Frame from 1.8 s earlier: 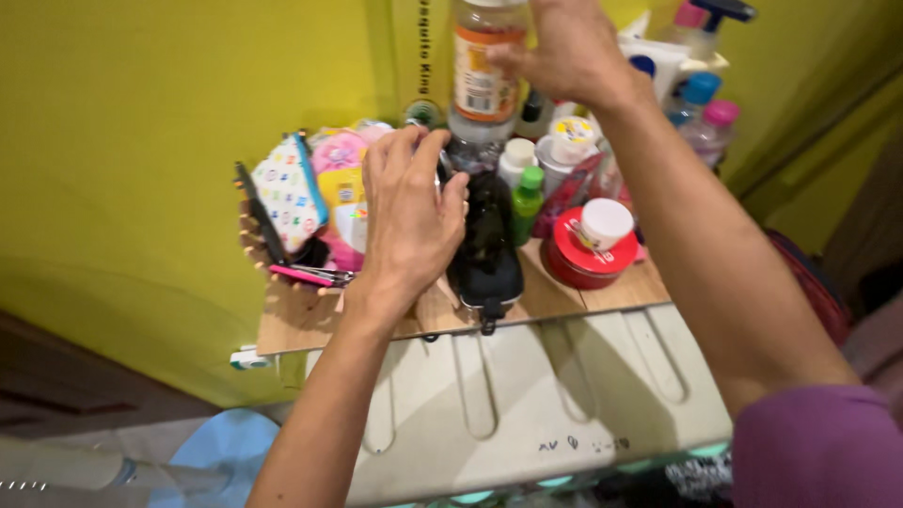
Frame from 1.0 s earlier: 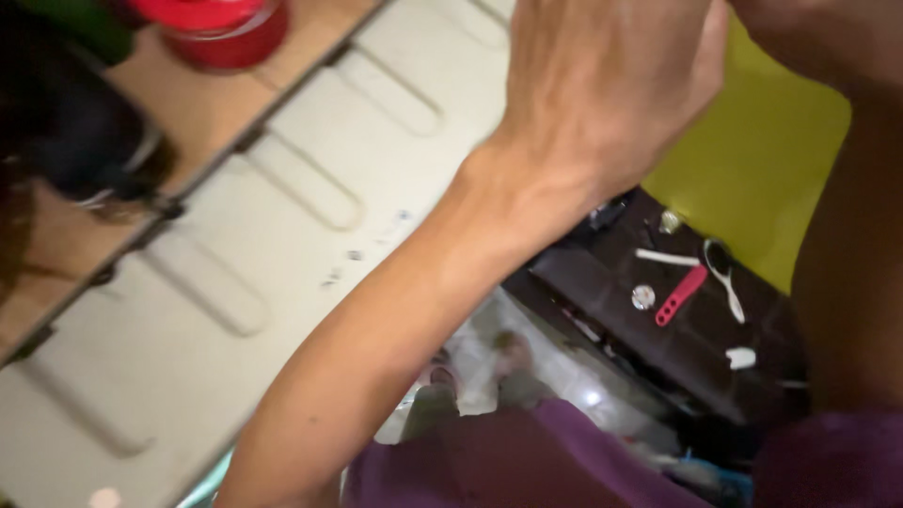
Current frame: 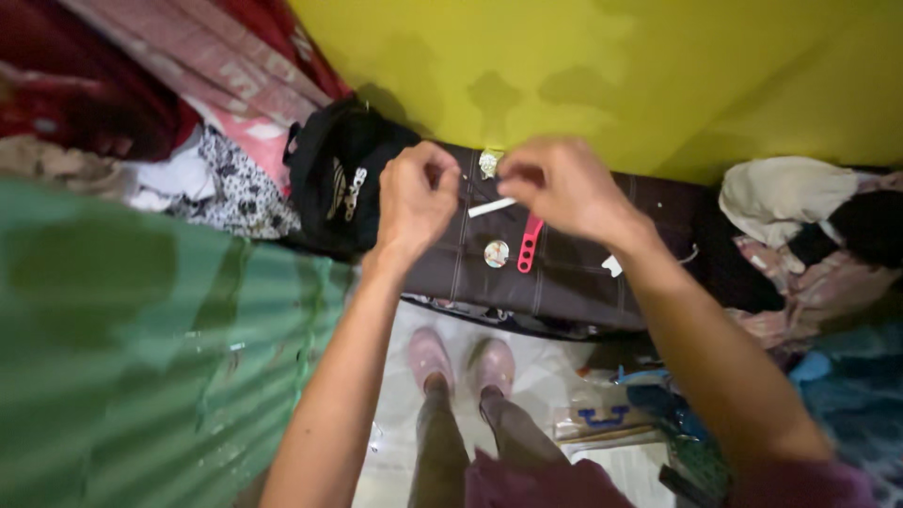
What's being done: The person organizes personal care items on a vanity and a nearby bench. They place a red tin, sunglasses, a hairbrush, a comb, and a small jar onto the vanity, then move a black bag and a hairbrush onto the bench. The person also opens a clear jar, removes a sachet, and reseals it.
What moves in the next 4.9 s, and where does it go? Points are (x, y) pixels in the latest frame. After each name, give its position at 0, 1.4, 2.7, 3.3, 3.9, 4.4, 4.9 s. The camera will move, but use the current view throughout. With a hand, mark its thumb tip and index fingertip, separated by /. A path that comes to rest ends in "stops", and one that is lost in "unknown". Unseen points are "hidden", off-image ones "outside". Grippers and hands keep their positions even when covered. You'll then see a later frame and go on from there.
white hairbrush with black bristles: (586, 119) (586, 119) (586, 119) (586, 119) (586, 119) (568, 165) (462, 84)
pink comb: (531, 243) (531, 243) (531, 243) (531, 243) (564, 223) (595, 204) (498, 93)
black Adidas bag: (343, 181) (362, 162) (378, 142) stops
thin black cosmetic pencil: hidden (511, 123) (511, 123) (587, 111) (557, 169) hidden hidden
long white strip: (492, 206) (492, 206) (492, 206) (492, 206) (530, 195) (537, 204) hidden
left hand: (450, 169)/(448, 167) (417, 147)/(414, 140) (461, 152)/(459, 137) (514, 218)/(507, 204) (527, 214)/(520, 208) (533, 226)/(527, 217) (423, 122)/(389, 110)
right hand: (502, 187)/(503, 171) (433, 155)/(428, 150) (505, 183)/(512, 172) (583, 170)/(596, 169) (561, 227)/(567, 227) (595, 223)/(610, 219) (473, 108)/(489, 109)

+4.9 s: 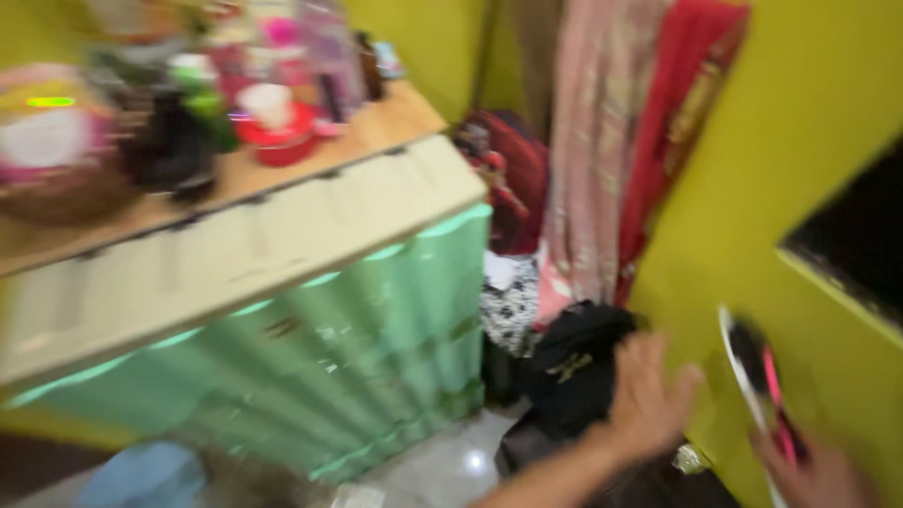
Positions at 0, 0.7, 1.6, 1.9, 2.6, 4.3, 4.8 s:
white hairbrush with black bristles: (751, 374) (224, 226) stops
pink comb: (779, 402) (308, 231) (295, 262) (301, 242) stops
thin black cosmetic pencil: hidden (178, 218) (71, 199) (8, 123) hidden hidden hidden
left hand: (687, 373)/(663, 339) (213, 234)/(191, 201) (180, 242)/(179, 219) outside outside unknown
right hand: (739, 393)/(755, 405) (312, 242)/(317, 226) (260, 262)/(249, 219) (113, 160)/(114, 148) outside unknown

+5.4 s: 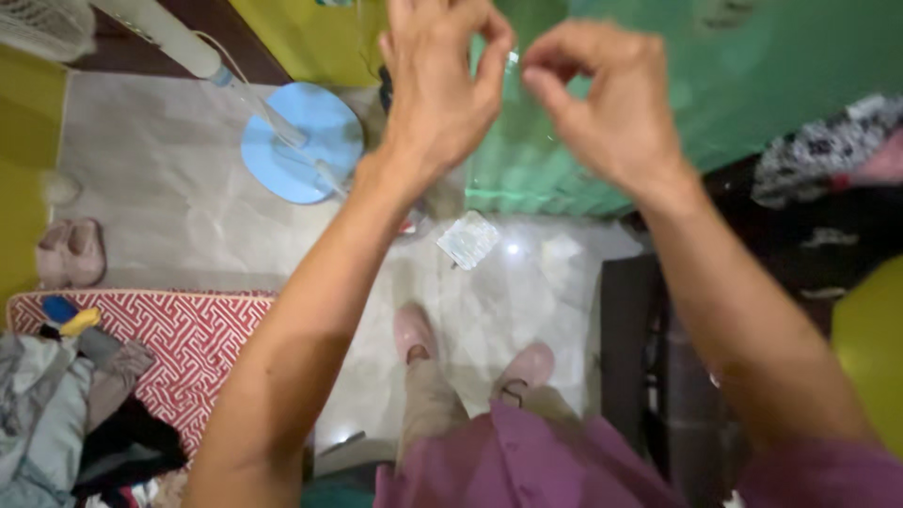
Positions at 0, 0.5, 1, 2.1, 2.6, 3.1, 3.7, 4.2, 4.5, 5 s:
gold and clear plastic pouch: (468, 240) (468, 240) (471, 252) (449, 268) (628, 28) outside outside outside outside outside
left hand: (504, 45)/(499, 38) (407, 134)/(408, 129) (455, 271)/(449, 265) (439, 256)/(432, 232) (558, 153)/outside outside outside outside outside outside
right hand: (538, 69)/(535, 53) (421, 141)/(421, 134) (481, 275)/(481, 274) (457, 275)/(449, 249) (700, 112)/(679, 3) unknown

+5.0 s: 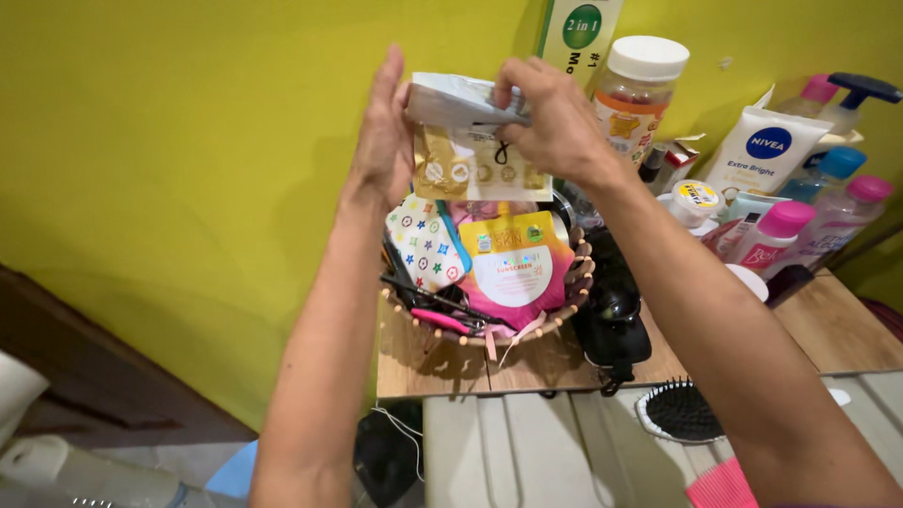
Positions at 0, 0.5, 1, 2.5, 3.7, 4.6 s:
gold and clear plastic pouch: (477, 138) (449, 123) (469, 163) hidden hidden hidden
left hand: (410, 73)/(443, 79) (436, 124)/(414, 82) (448, 156)/(462, 145) outside outside outside
right hand: (500, 135)/(507, 104) (489, 110)/(483, 103) (478, 175)/(471, 150) (862, 436)/outside outside outside

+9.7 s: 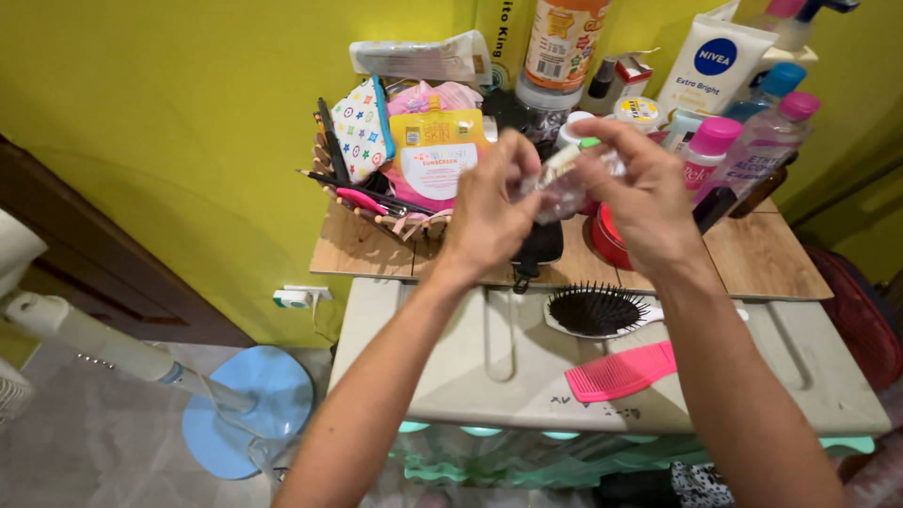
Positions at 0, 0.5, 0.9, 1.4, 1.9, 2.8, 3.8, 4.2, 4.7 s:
orange-labelled jar with white lid: (563, 35) (563, 35) (563, 35) (575, 9) (481, 232) (480, 319) stops
small clear jar of sachets: (545, 110) (545, 110) (545, 110) (545, 110) (545, 110) (539, 100) (572, 29) (634, 2) (732, 59)
silver foil sachet: (567, 181) (570, 65) (500, 69) (447, 42) (406, 64) (485, 78) (466, 73) outside outside
left hand: (550, 189)/(529, 166) (489, 159)/(471, 114) (518, 90)/(517, 56) (453, 61)/(443, 32) (426, 58)/(420, 35) (482, 90)/(494, 53) (493, 103)/(488, 73) (690, 92)/outside (774, 150)/(673, 17)
right hand: (581, 158)/(574, 134) (601, 63)/(602, 40) outside outside (464, 234)/(460, 156) (530, 123)/(537, 60) (569, 36)/outside outside outside

